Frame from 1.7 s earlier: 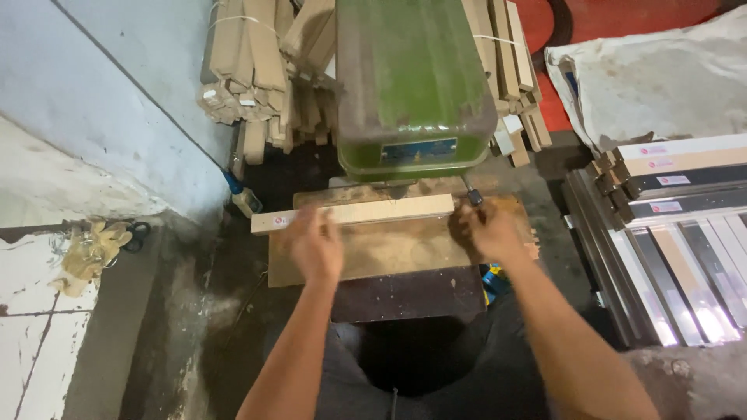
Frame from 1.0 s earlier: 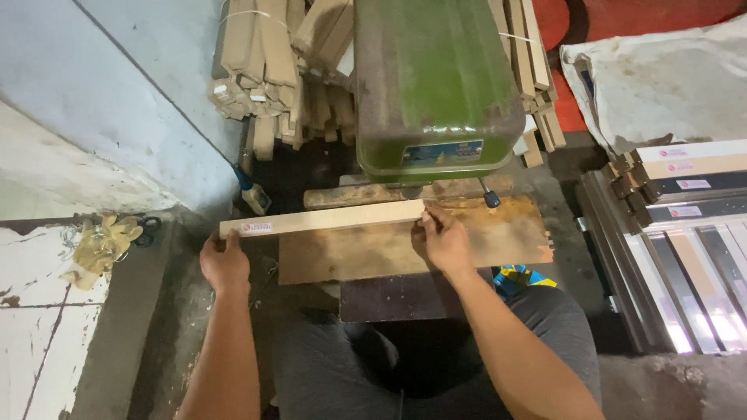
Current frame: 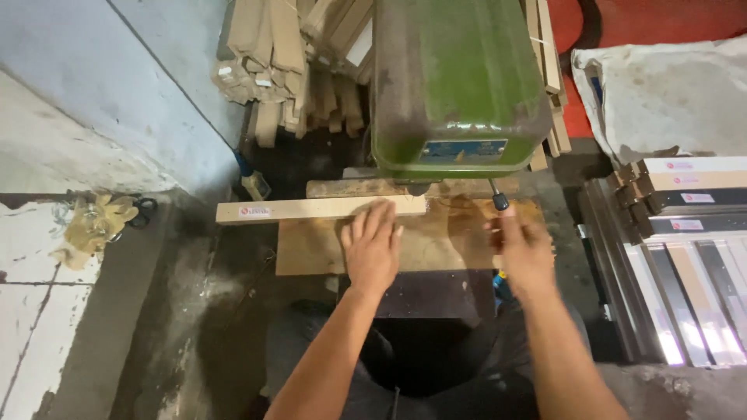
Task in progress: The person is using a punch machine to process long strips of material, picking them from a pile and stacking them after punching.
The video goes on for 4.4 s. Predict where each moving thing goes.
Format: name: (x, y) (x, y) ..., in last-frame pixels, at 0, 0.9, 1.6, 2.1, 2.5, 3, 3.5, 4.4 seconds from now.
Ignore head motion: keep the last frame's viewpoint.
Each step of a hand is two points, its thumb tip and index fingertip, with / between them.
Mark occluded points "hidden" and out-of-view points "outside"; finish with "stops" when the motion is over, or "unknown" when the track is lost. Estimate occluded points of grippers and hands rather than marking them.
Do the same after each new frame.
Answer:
machine lever with black knobs: (500, 201) hidden (532, 167) (524, 176) (523, 177) (564, 137) (535, 166) (502, 201)
left hand: (396, 229)/(391, 206) (397, 229)/(399, 204) (400, 234)/(401, 206) (402, 233)/(404, 204) (402, 234)/(404, 204) (404, 234)/(403, 204) (401, 233)/(403, 207) (236, 212)/(205, 219)
right hand: (509, 211)/(489, 220) (497, 110)/(484, 102) (541, 183)/(533, 156) (533, 204)/(529, 178) (533, 200)/(530, 175) (548, 141)/(557, 127) (528, 88)/(512, 94) (418, 210)/(423, 207)

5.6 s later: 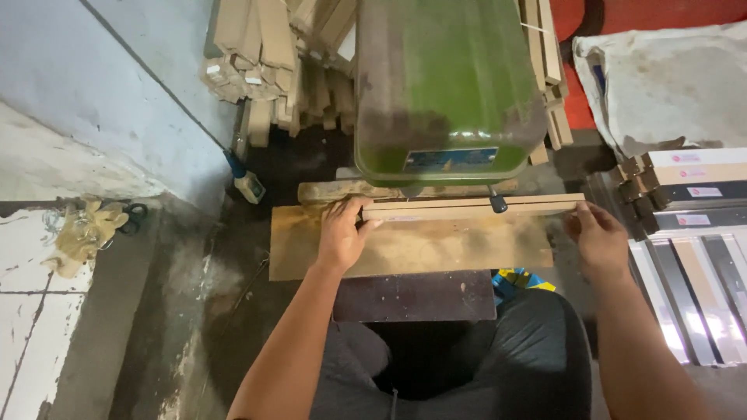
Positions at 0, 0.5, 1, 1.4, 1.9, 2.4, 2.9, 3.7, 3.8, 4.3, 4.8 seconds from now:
beige wooden strips with label: (473, 208) (474, 208) (475, 207) (477, 207) (476, 209) (478, 199) (476, 201) (478, 204) (478, 202) (444, 225) (343, 211)
machine lever with black knobs: (498, 203) (498, 203) (491, 198) (515, 194) (498, 203) stops
left hand: (380, 219)/(371, 202) (386, 218)/(381, 200) (386, 218)/(382, 200) (382, 219)/(381, 200) (384, 218)/(381, 198) (379, 213)/(381, 197) (376, 214)/(383, 199) (377, 214)/(383, 199) (379, 214)/(383, 200) (348, 231)/(342, 215) (281, 224)/(280, 195)
right hand: (583, 206)/(577, 205) (585, 199)/(585, 195) (488, 201)/(495, 203) (488, 184)/(490, 178) (475, 231)/(469, 213) (482, 221)/(482, 199) (500, 205)/(494, 203) (542, 200)/(528, 194) (566, 208)/(559, 180) (543, 235)/(540, 214) (432, 224)/(436, 200)

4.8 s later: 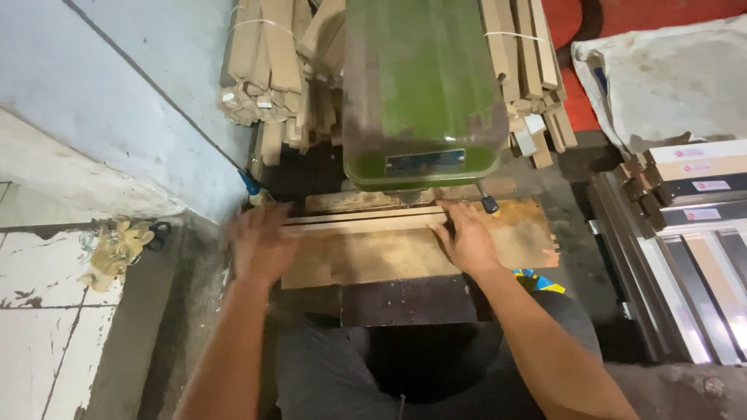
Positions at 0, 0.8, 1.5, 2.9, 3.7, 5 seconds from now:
beige wooden strips with label: (348, 219) (345, 222) (345, 224) (343, 219) (339, 218) outside
machine lever with black knobs: (489, 204) (489, 204) (512, 202) (506, 187) (489, 206) (489, 206)
left hand: (290, 235)/(289, 207) (401, 223)/(395, 207) (400, 224)/(396, 209) (398, 219)/(395, 206) (388, 224)/(387, 201) outside
right hand: (434, 228)/(437, 206) (445, 223)/(456, 205) (478, 194)/(486, 201) (475, 185)/(475, 192) (536, 252)/(520, 259) outside

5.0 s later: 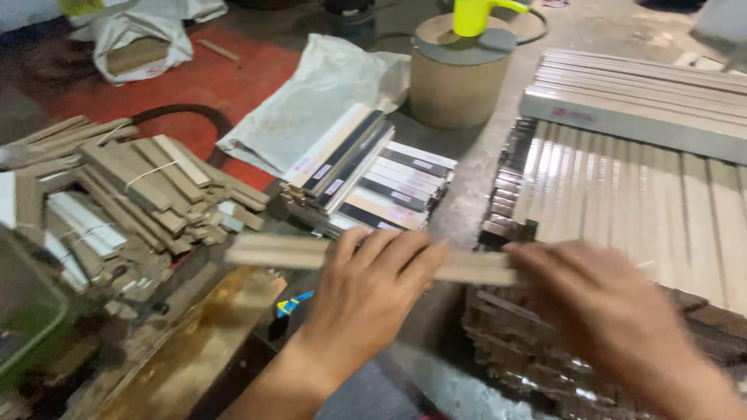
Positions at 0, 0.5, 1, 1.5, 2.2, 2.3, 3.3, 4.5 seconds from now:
beige wooden strips with label: (379, 259) (626, 191) (654, 146) (647, 141) (551, 121) (551, 121) hidden hidden
black-faced strips with label: (356, 161) (356, 161) (356, 161) (356, 161) (356, 161) (356, 161) (358, 159) (286, 291)
left hand: (431, 275)/(442, 250) (503, 159)/(510, 132) (538, 152)/(522, 110) (541, 151)/(532, 122) (354, 233)/(352, 228) (344, 245)/(342, 240) (337, 256)/(334, 254) (193, 412)/(213, 394)
right hand: (524, 299)/(515, 253) outside outside outside (401, 288)/(392, 285) (384, 267)/(380, 267) (330, 206)/(350, 200) (312, 253)/(313, 262)

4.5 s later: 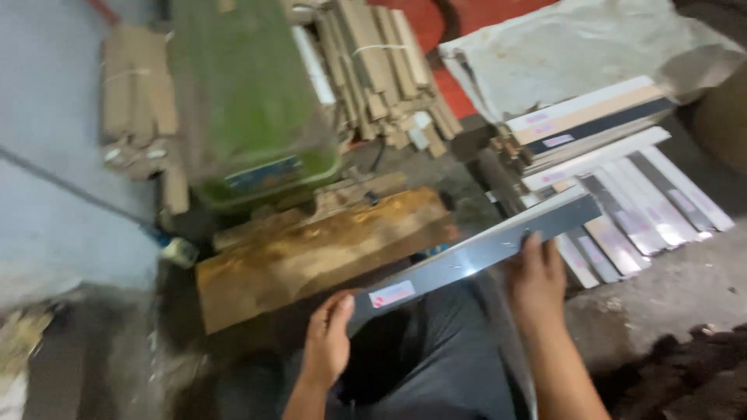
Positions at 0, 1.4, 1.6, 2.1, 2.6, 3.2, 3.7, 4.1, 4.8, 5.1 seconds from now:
black-faced strips with label: (479, 253) (319, 220) (318, 219) (318, 221) (318, 220) (320, 221) (312, 220) stops
machine lever with black knobs: (372, 197) (372, 197) (372, 197) (372, 197) (372, 197) (372, 197) (363, 194) (368, 194) (356, 133) (357, 172)
left hand: (346, 299)/(362, 293) (225, 258)/(231, 261) (224, 259)/(235, 261) (221, 258)/(221, 254) (224, 260)/(223, 256) (308, 241)/(295, 223) (303, 237)/(296, 225) stops
right hand: (533, 236)/(522, 243) (410, 197)/(415, 195) (416, 196)/(418, 195) (415, 195)/(415, 195) (416, 195)/(414, 196) (409, 190)/(415, 188) (368, 194)/(373, 217) (340, 150)/(340, 163) (355, 134)/(347, 109) (381, 182)/(364, 166)

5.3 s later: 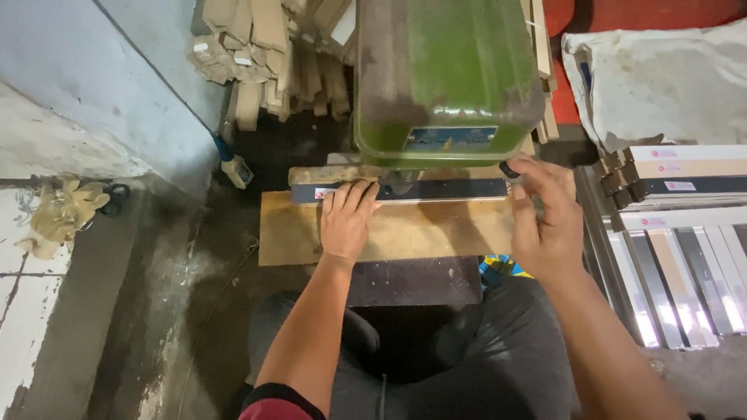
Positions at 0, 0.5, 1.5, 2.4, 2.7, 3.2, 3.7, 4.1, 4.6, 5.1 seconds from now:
black-faced strips with label: (400, 191) (400, 191) (403, 192) (403, 190) (409, 194) (450, 192) stops
machine lever with black knobs: (509, 169) (512, 168) (528, 97) (490, 186) (490, 186) (490, 186) (490, 186) (490, 186) (513, 180) (508, 180)
left hand: (379, 202)/(376, 186) (378, 204)/(378, 189) (376, 202)/(378, 188) (307, 197)/(290, 199) (307, 200)/(300, 201) (341, 199)/(345, 197) (342, 196)/(343, 195) (375, 206)/(367, 186) (383, 218)/(384, 193) (383, 221)/(385, 193)
right hand: (523, 188)/(509, 166) (514, 178)/(514, 165) (508, 103)/(505, 69) (504, 195)/(504, 200) (511, 196)/(511, 196) (555, 197)/(546, 202) (554, 192)/(540, 204) (531, 188)/(522, 185) (455, 153)/(451, 168) (478, 82)/(491, 51)

